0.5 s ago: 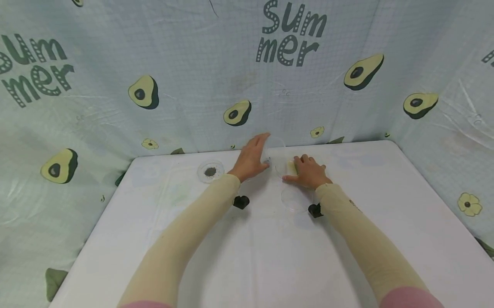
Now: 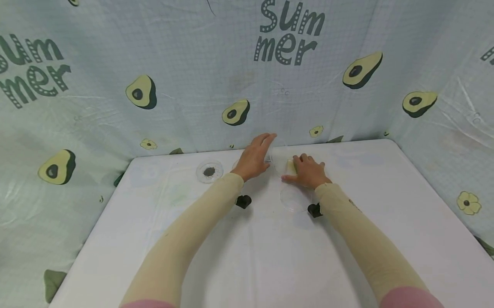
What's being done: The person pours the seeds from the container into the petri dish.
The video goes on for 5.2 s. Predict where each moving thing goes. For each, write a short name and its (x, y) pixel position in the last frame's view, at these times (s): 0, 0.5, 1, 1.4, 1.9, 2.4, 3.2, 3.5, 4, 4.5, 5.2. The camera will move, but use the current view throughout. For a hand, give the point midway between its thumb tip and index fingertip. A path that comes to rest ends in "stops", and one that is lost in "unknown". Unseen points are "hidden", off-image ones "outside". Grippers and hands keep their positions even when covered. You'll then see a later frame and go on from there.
clear plastic seed container: (273, 154) (274, 155) (275, 156) (277, 156) (278, 156) (279, 154) (276, 153) (270, 153) (258, 152) (246, 153) (233, 155)
left hand: (270, 149) (273, 150) (277, 149) (280, 152) (283, 152) (285, 150) (281, 149) (273, 148) (261, 150) (247, 150) (230, 153)
right hand: (285, 168) (286, 168) (285, 168) (285, 168) (286, 167) (286, 168) (286, 167) (286, 165) (287, 164) (291, 168) (293, 176)

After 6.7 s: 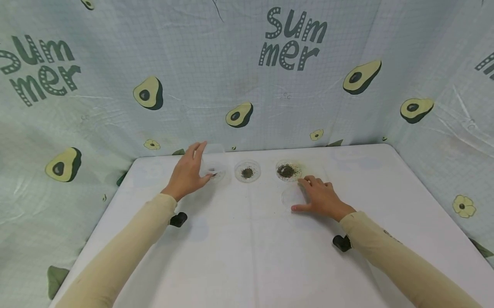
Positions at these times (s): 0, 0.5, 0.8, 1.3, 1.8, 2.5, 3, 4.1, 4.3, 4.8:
clear plastic seed container: (207, 160) (196, 162) (184, 167) (179, 173) stops
clear petri dish lid: (296, 200) (296, 200) (296, 199) (296, 198) (297, 191) (293, 181) (292, 175) (289, 170) stops
left hand: (206, 159) (193, 160) (181, 163) (171, 170) (171, 174) (176, 164) stops
right hand: (292, 194) (292, 198) (292, 198) (292, 196) (293, 189) (291, 180) (290, 175) (287, 170) unknown

